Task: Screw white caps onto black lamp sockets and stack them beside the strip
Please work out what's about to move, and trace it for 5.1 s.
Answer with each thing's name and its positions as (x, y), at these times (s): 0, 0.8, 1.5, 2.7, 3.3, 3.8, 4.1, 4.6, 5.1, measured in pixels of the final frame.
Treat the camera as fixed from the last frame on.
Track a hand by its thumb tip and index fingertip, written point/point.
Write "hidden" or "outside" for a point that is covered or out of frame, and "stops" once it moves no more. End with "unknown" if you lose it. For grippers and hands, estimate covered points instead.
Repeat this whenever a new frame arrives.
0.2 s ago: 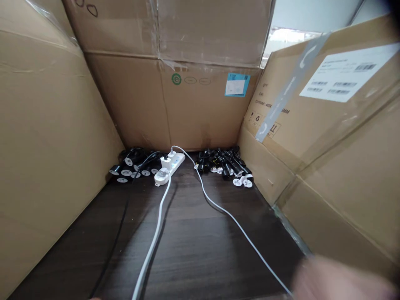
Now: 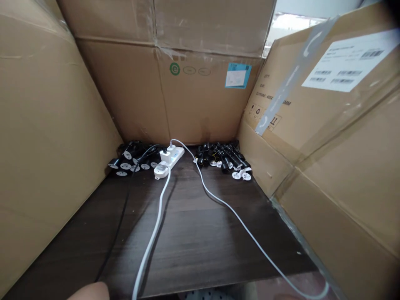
black miniature street lamp: hidden hidden (230, 157) (194, 158) (197, 166) (201, 161) (198, 162) (198, 162) (195, 162)
white round cap: hidden hidden hidden hidden (231, 173) (214, 159) (213, 164) stops

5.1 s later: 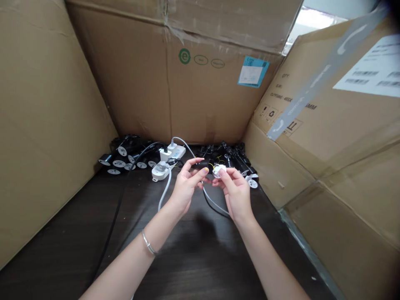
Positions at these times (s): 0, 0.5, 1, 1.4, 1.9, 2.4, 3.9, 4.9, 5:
black miniature street lamp: (201, 167) (201, 169) (199, 168) (203, 169) (210, 173) stops
white round cap: (219, 171) (220, 170) (213, 170) (211, 169) (212, 178) (210, 178) (212, 179) (215, 176) (217, 177)
left hand: (209, 169)/(203, 161) (213, 174)/(206, 163) (208, 171)/(207, 162) (209, 167)/(210, 165) (209, 173)/(214, 170) (219, 182)/(217, 170) (213, 174)/(220, 170) (217, 180)/(219, 170) (217, 181)/(219, 170)
right hand: (221, 171)/(219, 172) (218, 174)/(218, 175) (214, 180)/(209, 173) (214, 181)/(208, 173) (222, 171)/(218, 167) (216, 174)/(212, 169) (216, 175)/(213, 171) (222, 173)/(216, 167) (220, 173)/(217, 168)

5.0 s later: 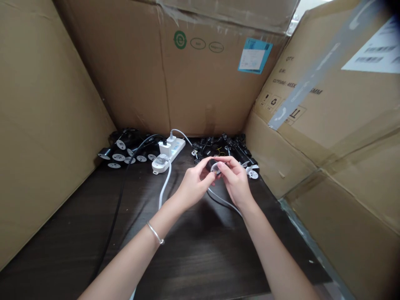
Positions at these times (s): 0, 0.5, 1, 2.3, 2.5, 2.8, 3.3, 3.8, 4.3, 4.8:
left hand: (216, 172)/(218, 161) (211, 166)/(215, 158) (219, 175)/(216, 161) (215, 173)/(210, 157) (218, 174)/(212, 158) (213, 168)/(213, 159) (217, 171)/(217, 164) (216, 170)/(216, 162) (212, 166)/(215, 160) (208, 164)/(214, 160)

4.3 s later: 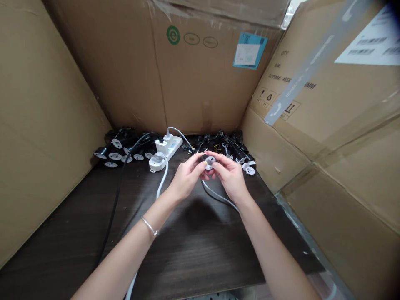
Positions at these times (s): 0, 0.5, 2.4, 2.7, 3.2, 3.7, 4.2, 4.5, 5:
black miniature street lamp: (207, 158) (208, 159) (97, 118) (107, 129) (111, 138) hidden hidden hidden hidden
black miniature street lamp: hidden hidden hidden hidden (244, 148) (240, 151) (249, 135) (209, 136) (204, 164)
white round cap: hidden hidden hidden hidden hidden hidden (243, 160) (216, 164) (205, 167)
left hand: (207, 162)/(211, 157) (203, 160)/(210, 156) (112, 127)/(104, 124) (116, 132)/(109, 132) (117, 140)/(112, 139) (152, 135)/(149, 126) (194, 161)/(198, 157) (197, 169)/(196, 150) (206, 179)/(194, 153)
right hand: (212, 163)/(207, 152) (211, 161)/(206, 152) (233, 156)/(234, 143) (275, 149)/(265, 145) (254, 157)/(252, 150) (235, 161)/(242, 157) (250, 146)/(252, 149) (222, 157)/(211, 154) (213, 166)/(199, 163)

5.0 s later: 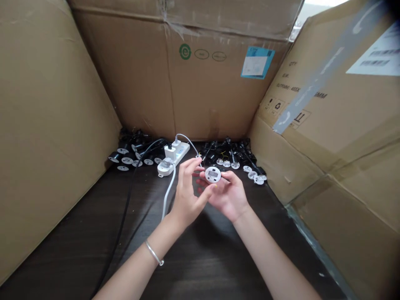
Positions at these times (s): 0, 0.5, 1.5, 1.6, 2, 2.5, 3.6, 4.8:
white round cap: (213, 174) (211, 176) (209, 179) (207, 178) (206, 177) (210, 179) (211, 172) (207, 181)
left hand: (214, 187)/(202, 161) (215, 188)/(207, 163) (209, 179)/(212, 167) (208, 178)/(210, 164) (206, 178)/(209, 162) (205, 179)/(211, 161) (194, 169)/(208, 163) (205, 176)/(206, 167)
right hand: (220, 174)/(207, 170) (218, 173)/(205, 172) (218, 172)/(202, 186) (211, 178)/(209, 184) (213, 178)/(214, 158) (214, 178)/(211, 164) (225, 166)/(212, 159) (208, 177)/(204, 170)

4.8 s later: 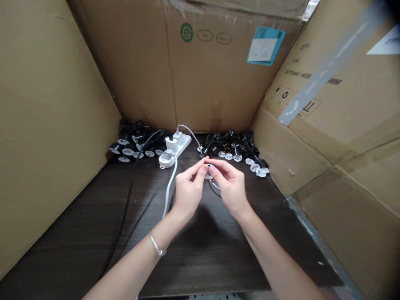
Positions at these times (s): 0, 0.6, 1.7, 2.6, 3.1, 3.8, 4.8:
black miniature street lamp: (207, 165) (210, 163) (206, 164) (138, 133) (146, 133) hidden hidden
black miniature street lamp: hidden hidden hidden hidden hidden (254, 149) (226, 161)
left hand: (207, 167)/(208, 158) (212, 168)/(212, 155) (206, 168)/(207, 163) (148, 136)/(148, 133) (158, 141)/(154, 135) (127, 131)/(133, 125) (211, 169)/(197, 145)
right hand: (210, 167)/(206, 161) (218, 162)/(215, 151) (210, 167)/(205, 165) (226, 163)/(224, 149) (243, 153)/(237, 145) (253, 159)/(255, 153) (231, 153)/(224, 154)

